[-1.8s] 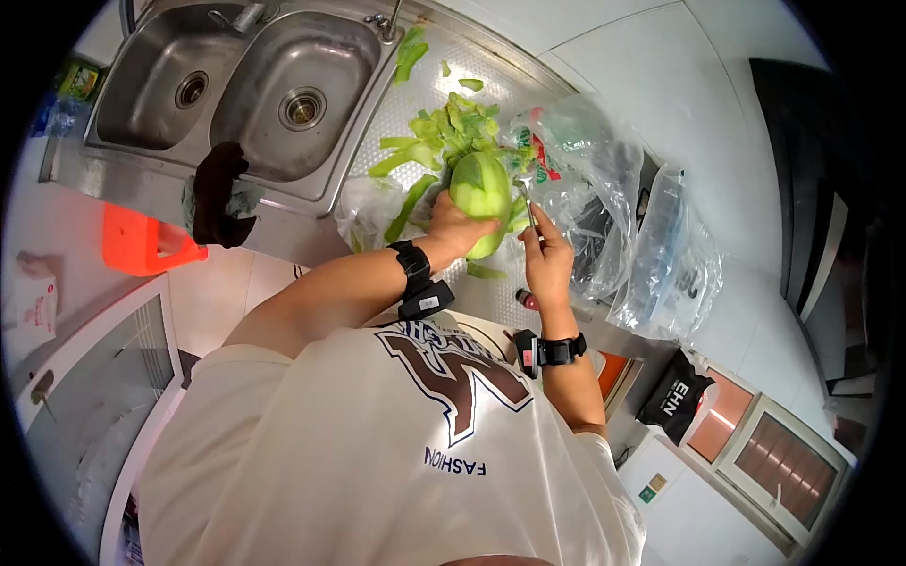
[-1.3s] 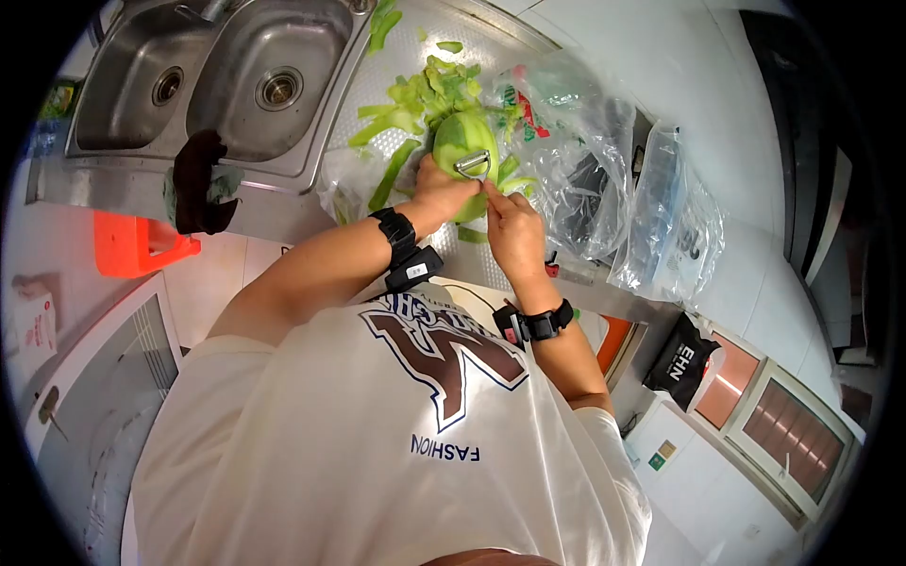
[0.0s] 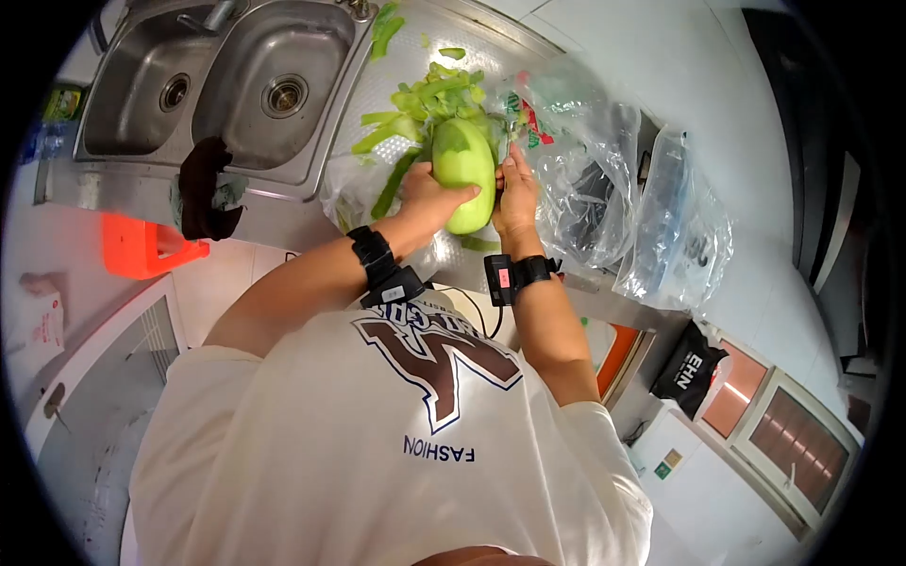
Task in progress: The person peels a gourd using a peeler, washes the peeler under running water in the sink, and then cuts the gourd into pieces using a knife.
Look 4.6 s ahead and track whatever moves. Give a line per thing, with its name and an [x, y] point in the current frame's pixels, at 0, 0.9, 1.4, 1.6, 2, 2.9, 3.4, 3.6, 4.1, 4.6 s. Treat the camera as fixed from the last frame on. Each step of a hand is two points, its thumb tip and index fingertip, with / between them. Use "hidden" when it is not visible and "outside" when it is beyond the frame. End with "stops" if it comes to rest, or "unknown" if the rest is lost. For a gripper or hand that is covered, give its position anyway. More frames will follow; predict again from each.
green gourd: [463, 173] [466, 170] [457, 164] [467, 172] [476, 183] [473, 175] [483, 199] [479, 199] [435, 180] [423, 175]
metal peeler: [511, 139] [488, 181] [478, 146] [474, 115] [511, 139] [492, 138] [526, 161] [528, 164] [475, 148] [466, 169]
left hand: [477, 193]/[454, 171] [481, 195]/[446, 150] [482, 181]/[448, 159] [489, 200]/[455, 162] [489, 208]/[451, 164] [494, 206]/[450, 167] [502, 207]/[482, 177] [494, 212]/[485, 196] [457, 216]/[404, 149] [449, 202]/[380, 146]
right hand: [504, 159]/[508, 145] [493, 216]/[494, 192] [490, 178]/[488, 157] [485, 130]/[482, 121] [518, 166]/[518, 151] [500, 170]/[500, 153] [523, 182]/[525, 167] [525, 182]/[527, 171] [472, 165]/[469, 150] [478, 203]/[479, 180]

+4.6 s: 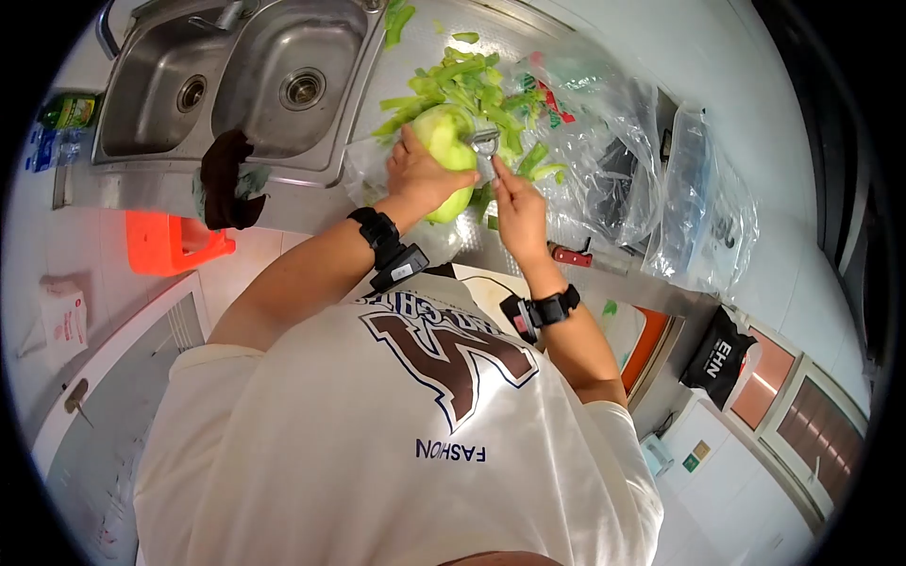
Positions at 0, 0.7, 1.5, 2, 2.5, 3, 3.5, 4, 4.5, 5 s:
green gourd: [444, 156] [446, 156] [457, 168] [453, 169] [450, 160] [453, 155] [463, 163] [479, 167] [476, 165] [452, 170]
metal peeler: [487, 146] [470, 114] [476, 156] [515, 142] [487, 136] [491, 160] [543, 138] [516, 173] [520, 119] [519, 181]
left hand: [472, 181]/[400, 129] [476, 181]/[412, 124] [478, 196]/[420, 136] [469, 198]/[412, 139] [475, 181]/[412, 130] [474, 175]/[417, 117] [454, 202]/[445, 120] [454, 201]/[475, 126] [449, 198]/[472, 124] [429, 210]/[448, 131]
right hand: [500, 179]/[500, 156] [478, 144]/[477, 126] [486, 200]/[484, 171] [520, 167]/[519, 152] [500, 168]/[498, 146] [494, 198]/[495, 174] [547, 160]/[548, 142] [525, 196]/[516, 184] [529, 148]/[518, 134] [529, 219]/[528, 193]

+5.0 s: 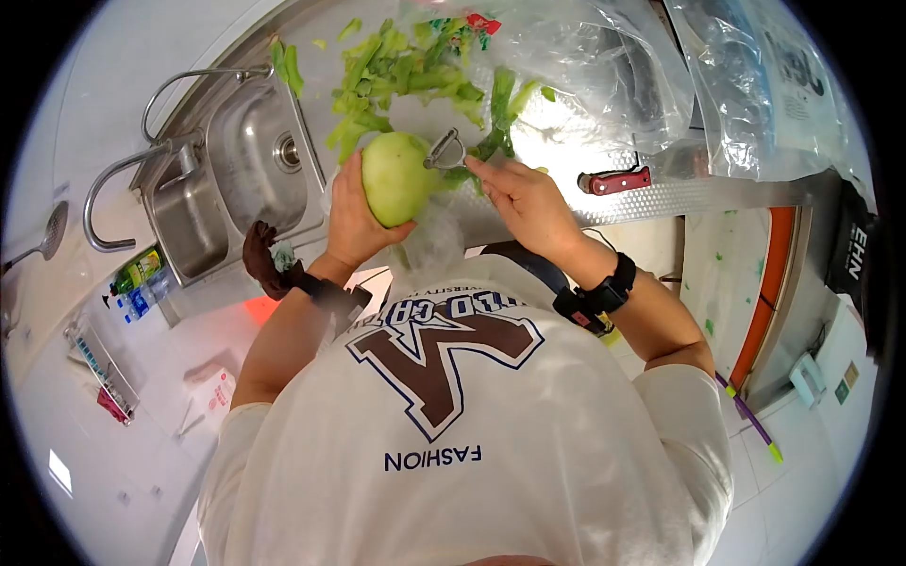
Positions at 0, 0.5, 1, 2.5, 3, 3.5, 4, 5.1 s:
green gourd: [396, 177] [405, 173] [397, 174] [385, 160] [392, 168] [376, 153] [386, 159] [370, 144]
metal peeler: [450, 154] [435, 141] [413, 94] [388, 117] [408, 151] [369, 112] [463, 92] [518, 134]
left hand: [404, 223]/[359, 152] [408, 219]/[364, 146] [401, 219]/[359, 151] [400, 200]/[350, 140] [404, 209]/[355, 147] [399, 188]/[345, 135] [399, 198]/[348, 139] [352, 166]/[359, 107]
right hand: [490, 188]/[470, 161] [475, 172]/[453, 148] [434, 106]/[425, 92] [414, 135]/[405, 119] [444, 175]/[427, 154] [397, 124]/[389, 118] [487, 105]/[479, 95] [523, 173]/[523, 141]

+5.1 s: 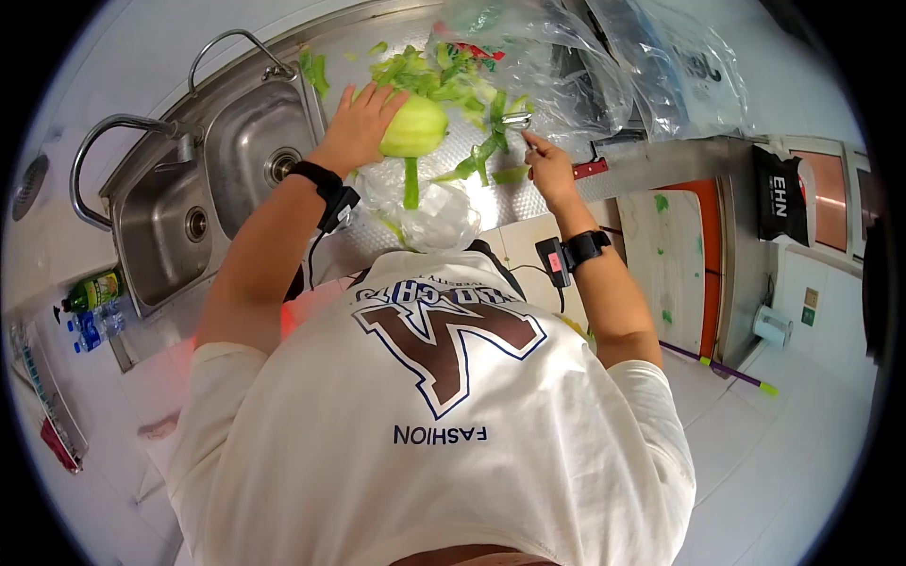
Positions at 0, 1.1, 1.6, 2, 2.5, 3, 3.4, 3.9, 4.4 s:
metal peeler: [520, 126] [502, 104] [497, 65] [262, 159] [156, 235] [138, 227] [146, 224] [167, 244] [151, 251]
chrome faucet lever: [171, 164] [171, 164] [171, 164] [171, 164] [171, 164] [155, 190] [119, 222] [107, 265] [107, 265]
left hand: [381, 150]/[406, 93] [497, 111]/[488, 112] [389, 127]/[373, 125] [229, 194]/[257, 173] [161, 233]/[169, 224] [140, 220]/[142, 214] [146, 219]/[148, 213] [172, 239]/[175, 234] [154, 242]/[161, 232]
right hand: [526, 153]/[522, 133] [525, 138]/[513, 122] [533, 99]/[516, 82] [318, 185]/[287, 149] [179, 211]/[173, 185] [158, 173]/[156, 168] [146, 198]/[139, 196] [172, 238]/[181, 240] [159, 250]/[161, 255]

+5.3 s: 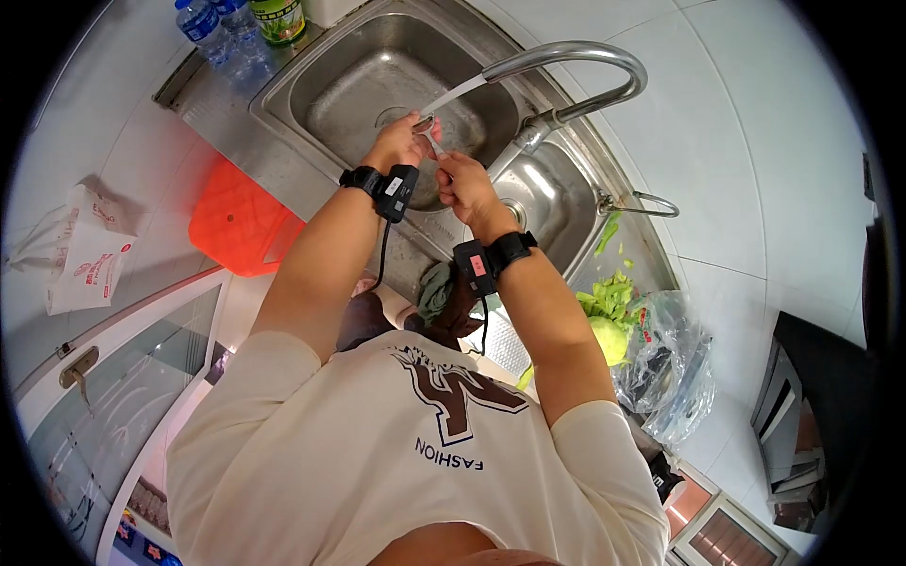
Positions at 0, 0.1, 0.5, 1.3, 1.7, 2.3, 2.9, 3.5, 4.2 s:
metal peeler: [429, 136] [429, 137] [430, 144] [436, 144] [439, 142] [436, 77] [444, 141] [446, 136] [399, 144]
chrome faucet lever: [510, 153] [510, 153] [510, 153] [510, 153] [510, 153] [510, 153] [510, 153] [510, 153] [526, 139]
left hand: [417, 112]/[432, 117] [413, 111]/[425, 113] [408, 118]/[412, 123] [425, 123]/[430, 126] [433, 136]/[435, 122] [386, 118]/[407, 124] [435, 113]/[444, 116] [435, 110]/[452, 117] [407, 150]/[417, 152]
right hand: [439, 154]/[430, 158] [440, 155]/[430, 158] [441, 155]/[431, 163] [444, 161]/[440, 156] [452, 128]/[442, 133] [443, 91]/[442, 95] [456, 165]/[450, 168] [453, 167]/[446, 170] [522, 149]/[521, 141]

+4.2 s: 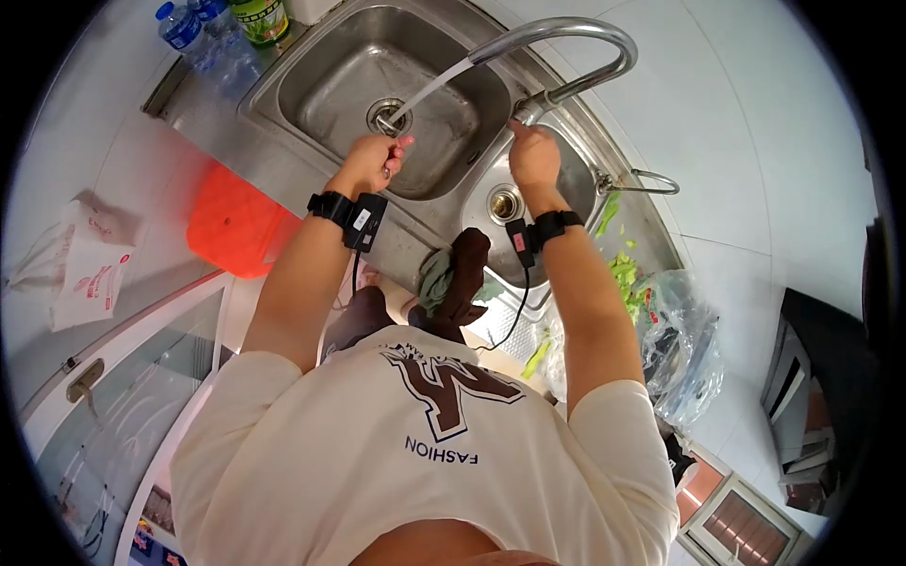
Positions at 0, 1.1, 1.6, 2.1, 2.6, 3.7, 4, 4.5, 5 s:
metal peeler: [391, 134] [419, 143] [537, 218] [655, 379] [682, 392] [666, 378] stops
chrome faucet lever: [518, 122] [536, 134] stops
left hand: [399, 141]/[409, 141] [407, 151]/[412, 166] [539, 222]/[543, 228] [497, 258]/[496, 251] [505, 318]/[508, 312] [530, 342]/[532, 338] [532, 342]/[534, 339] [536, 341]/[536, 337] [519, 341]/[517, 338]
right hand: [515, 133]/[514, 124] [527, 298]/[524, 286] [511, 239]/[509, 236] [653, 385]/[649, 379] [674, 402]/[670, 401] [661, 384]/[664, 386] [656, 389]/[663, 386] [647, 393]/[657, 390] [662, 392]/[668, 389]

